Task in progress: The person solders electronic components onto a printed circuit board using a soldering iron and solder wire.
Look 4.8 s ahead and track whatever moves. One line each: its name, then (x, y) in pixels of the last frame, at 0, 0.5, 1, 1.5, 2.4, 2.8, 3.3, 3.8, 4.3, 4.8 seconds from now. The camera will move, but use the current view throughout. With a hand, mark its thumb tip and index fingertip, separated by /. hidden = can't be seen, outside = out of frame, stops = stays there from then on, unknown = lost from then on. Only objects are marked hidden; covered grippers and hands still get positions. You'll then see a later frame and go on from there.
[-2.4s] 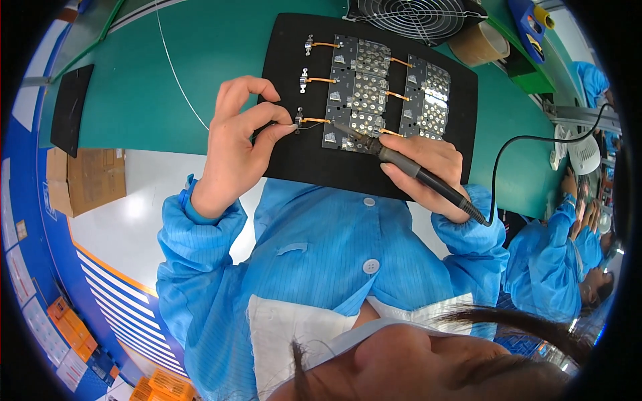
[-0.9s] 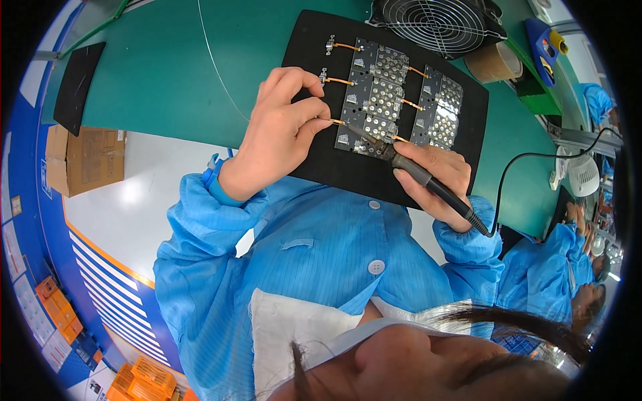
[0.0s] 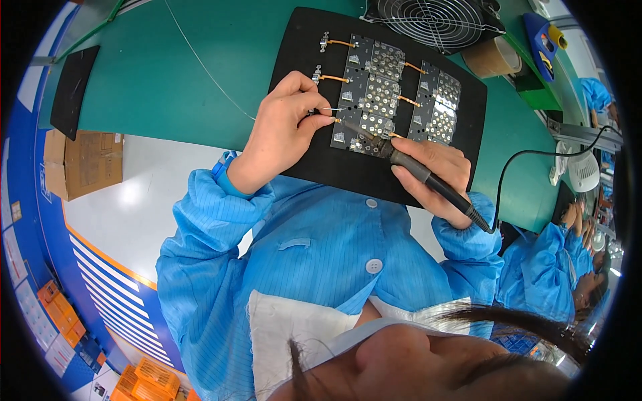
black soldering iron: (421, 173) (421, 173) (426, 176) (531, 146) (473, 154) (486, 129) (479, 130) stops
thin silver solder wire: (221, 88) (222, 88) (221, 84) (212, 64) (323, 19) outside outside outside outside (287, 7)
left hand: (324, 118)/(323, 111) (325, 120)/(326, 112) (326, 120)/(328, 108) (313, 87)/(313, 88) (408, 135)/(418, 130) (374, 65)/(382, 60) (386, 67)/(389, 61) (388, 62)/(395, 58) (391, 62)/(396, 55) (394, 72)/(399, 63)
right hand: (394, 168)/(395, 140) (395, 172)/(396, 141) (400, 173)/(402, 144) (516, 128)/(527, 112) (452, 159)/(459, 122) (463, 127)/(470, 98) (458, 122)/(463, 101) stops

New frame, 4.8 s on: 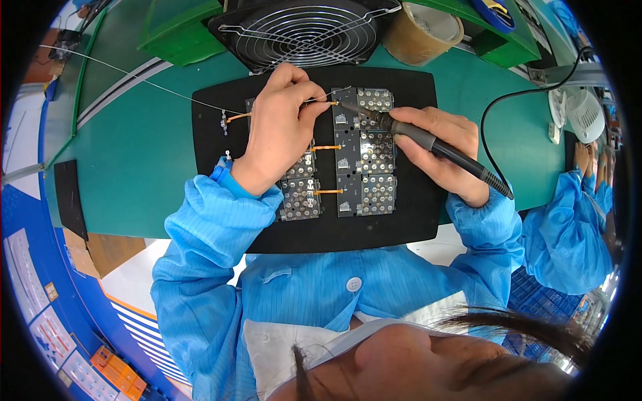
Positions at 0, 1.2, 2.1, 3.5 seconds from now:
black soldering iron: (426, 139) (428, 139) (479, 153) (429, 190)
thin silver solder wire: (188, 98) (188, 100) (177, 120) (190, 131)
left hand: (320, 106)/(320, 95) (320, 104)/(319, 95) (291, 151)/(293, 143) (319, 147)/(321, 141)
right hand: (400, 141)/(396, 113) (399, 142)/(397, 114) (449, 139)/(461, 111) (404, 185)/(403, 160)

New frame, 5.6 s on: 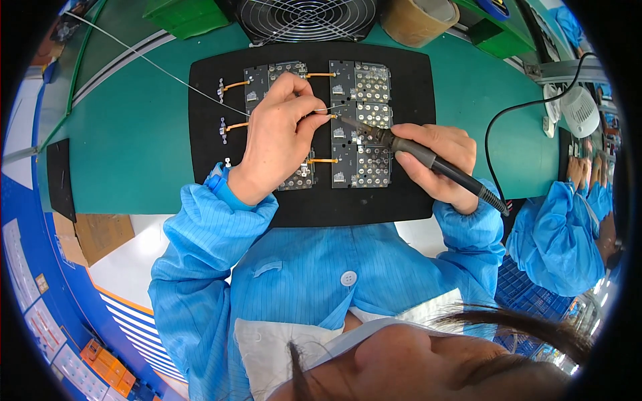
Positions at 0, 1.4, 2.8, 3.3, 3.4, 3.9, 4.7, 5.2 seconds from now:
black soldering iron: (427, 157) (428, 157) (449, 170) (426, 196) stops
thin silver solder wire: (194, 89) (195, 88) (202, 104) (199, 109) (196, 114) (198, 109) (212, 115) (205, 120)
left hand: (320, 119)/(320, 110) (320, 117)/(322, 108) (311, 132)/(315, 119) (308, 167)/(309, 163) (311, 168)/(312, 163) (315, 163)/(316, 159) (323, 153)/(324, 146) (325, 155)/(325, 149)
right hand: (397, 156)/(398, 129) (398, 156)/(398, 131) (420, 166)/(425, 139) (400, 190)/(402, 169) stops

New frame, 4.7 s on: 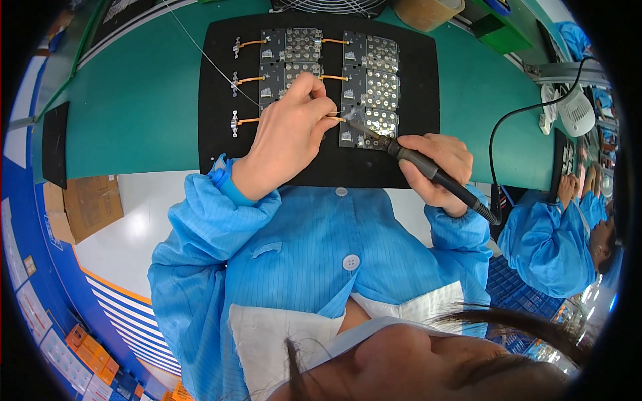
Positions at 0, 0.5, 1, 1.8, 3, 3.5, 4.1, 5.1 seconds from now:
black soldering iron: (426, 166) (428, 166) (432, 165) (433, 164) (431, 165) (465, 145) (474, 78) (389, 130)
thin silver solder wire: (221, 73) (213, 77) (217, 75) (208, 75) hidden (210, 78) (106, 146) hidden
black tray of circuit boards: (321, 95) (321, 95) (321, 95) (321, 95) (321, 95) (321, 95) (321, 95) (242, 99)
right hand: (401, 160)/(403, 139) (402, 160)/(404, 138) (405, 160)/(406, 138) (404, 158)/(406, 138) (402, 161)/(404, 139) (441, 139)/(446, 117) (455, 67)/(458, 46) (375, 136)/(372, 120)

